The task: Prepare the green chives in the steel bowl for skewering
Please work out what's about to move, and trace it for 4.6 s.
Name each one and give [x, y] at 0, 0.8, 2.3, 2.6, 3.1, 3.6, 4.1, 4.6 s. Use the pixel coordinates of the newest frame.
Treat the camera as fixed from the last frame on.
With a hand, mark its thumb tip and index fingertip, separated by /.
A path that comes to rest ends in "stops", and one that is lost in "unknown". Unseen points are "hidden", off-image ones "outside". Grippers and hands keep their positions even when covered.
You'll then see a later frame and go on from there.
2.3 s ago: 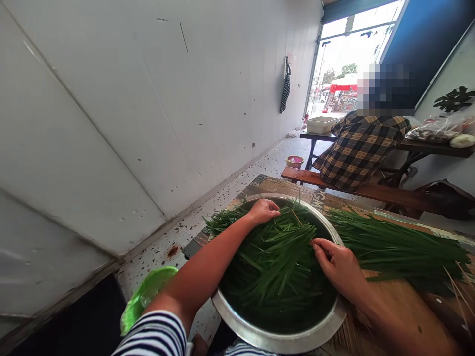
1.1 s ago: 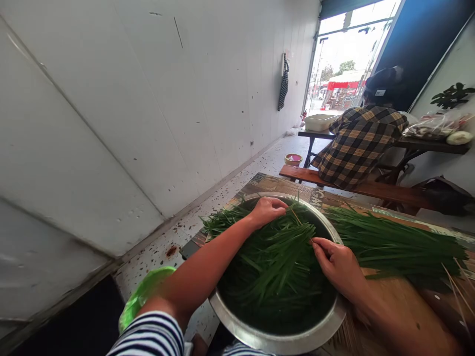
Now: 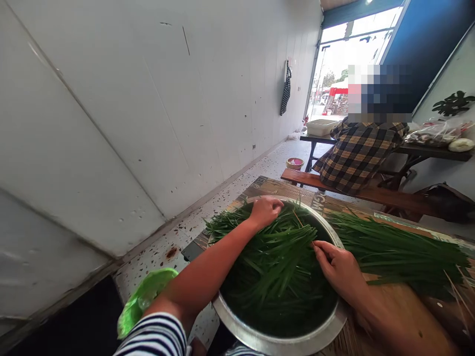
left hand: [280, 210]/[283, 209] [288, 212]/[290, 215] [297, 225]/[299, 226] [288, 217]/[285, 217] [283, 218]/[282, 218] [288, 213]/[289, 212] [288, 213]/[290, 212] [296, 222]/[298, 222]

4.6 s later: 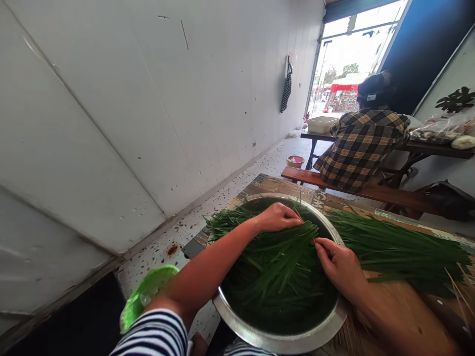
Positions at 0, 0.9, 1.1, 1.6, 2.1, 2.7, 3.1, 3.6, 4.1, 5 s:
left hand: [297, 220]/[298, 220] [282, 212]/[282, 211] [283, 210]/[284, 210] [288, 210]/[290, 210] [294, 216]/[297, 216] [288, 208]/[290, 206] [288, 210]/[292, 207] [288, 211]/[293, 208] [292, 216]/[300, 216] [284, 210]/[286, 212]

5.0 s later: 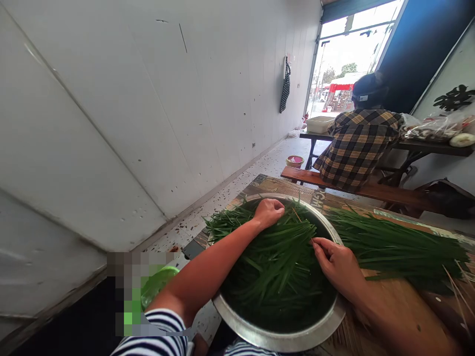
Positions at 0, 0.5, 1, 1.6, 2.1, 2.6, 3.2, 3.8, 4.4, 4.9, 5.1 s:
left hand: [283, 210]/[285, 211] [290, 211]/[288, 207] [292, 212]/[290, 209] [293, 214]/[293, 212] [279, 225]/[284, 226] [279, 213]/[275, 213] [282, 210]/[281, 212] [289, 209]/[287, 207] [289, 210]/[291, 209] [285, 207]/[285, 208] [284, 216]/[281, 216]

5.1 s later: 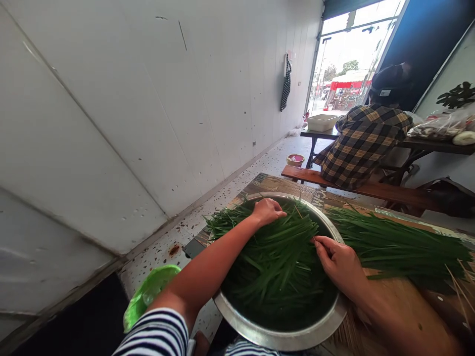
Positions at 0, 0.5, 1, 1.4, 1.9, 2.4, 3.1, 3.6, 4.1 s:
left hand: [285, 215]/[282, 215] [289, 208]/[290, 209] [291, 206]/[292, 209] [292, 206]/[293, 209] [291, 206]/[292, 209] [291, 206]/[294, 208] [280, 210]/[276, 211] [283, 207]/[283, 211] [291, 206]/[292, 209]

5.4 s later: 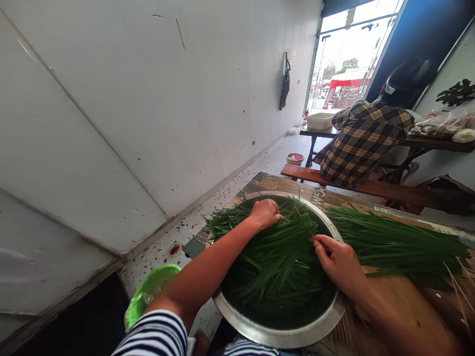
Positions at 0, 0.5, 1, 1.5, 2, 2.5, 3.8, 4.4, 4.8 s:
left hand: [283, 219]/[278, 219] [277, 213]/[275, 211] [273, 208]/[270, 209] [285, 205]/[287, 206] [287, 206]/[291, 207] [294, 212]/[297, 213] [288, 202]/[289, 208] [293, 204]/[292, 208] [292, 204]/[292, 205]

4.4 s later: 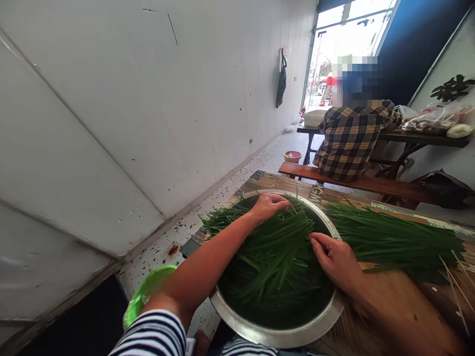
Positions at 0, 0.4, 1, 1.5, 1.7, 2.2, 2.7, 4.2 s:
left hand: [291, 203]/[290, 207] [290, 202]/[289, 204] [290, 203]/[290, 204] [290, 203]/[290, 204] [290, 202]/[289, 203] [298, 212]/[296, 212] [291, 215]/[288, 217] [285, 205]/[285, 204]

